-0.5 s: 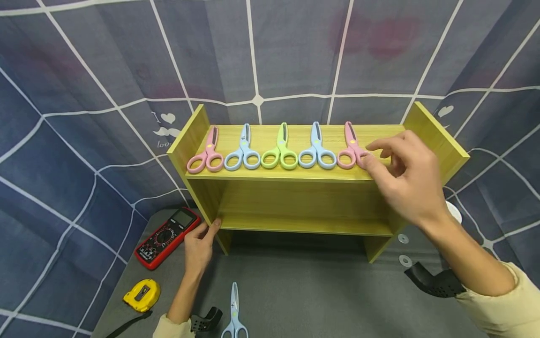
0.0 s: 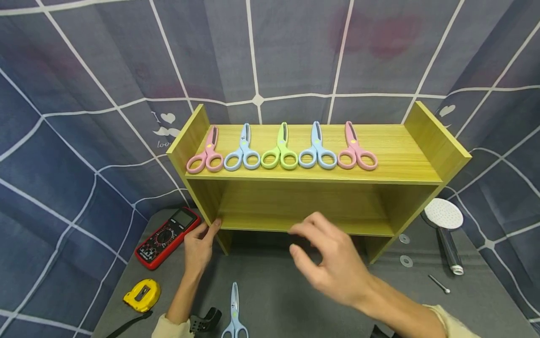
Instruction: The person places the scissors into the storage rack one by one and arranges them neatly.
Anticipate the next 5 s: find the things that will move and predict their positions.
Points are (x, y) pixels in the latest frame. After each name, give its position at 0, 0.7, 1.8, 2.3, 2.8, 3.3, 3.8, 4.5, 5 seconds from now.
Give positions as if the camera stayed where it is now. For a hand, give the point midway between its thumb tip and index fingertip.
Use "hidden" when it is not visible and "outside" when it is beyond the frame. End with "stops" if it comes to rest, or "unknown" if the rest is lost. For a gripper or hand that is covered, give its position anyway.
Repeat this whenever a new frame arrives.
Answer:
light blue craft scissors: (235, 316) (235, 316) (235, 315) (236, 317) (240, 318) (244, 315) (259, 303) (330, 228) (407, 164)
right hand: (288, 244) outside outside outside outside outside (249, 327) (325, 257) (406, 186)

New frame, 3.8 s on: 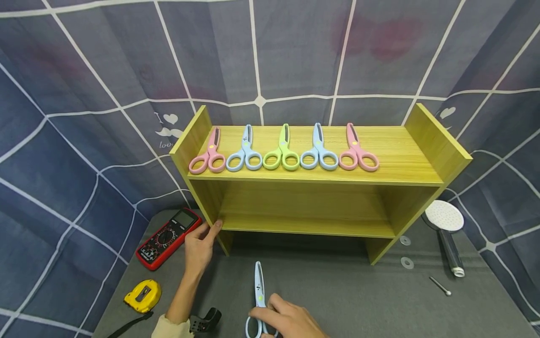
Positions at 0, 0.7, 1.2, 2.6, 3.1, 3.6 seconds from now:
light blue craft scissors: (261, 303) (332, 228) (408, 165) (396, 157) (396, 153) (395, 152)
right hand: (250, 328) (327, 258) (407, 187) (416, 168) (414, 160) (414, 162)

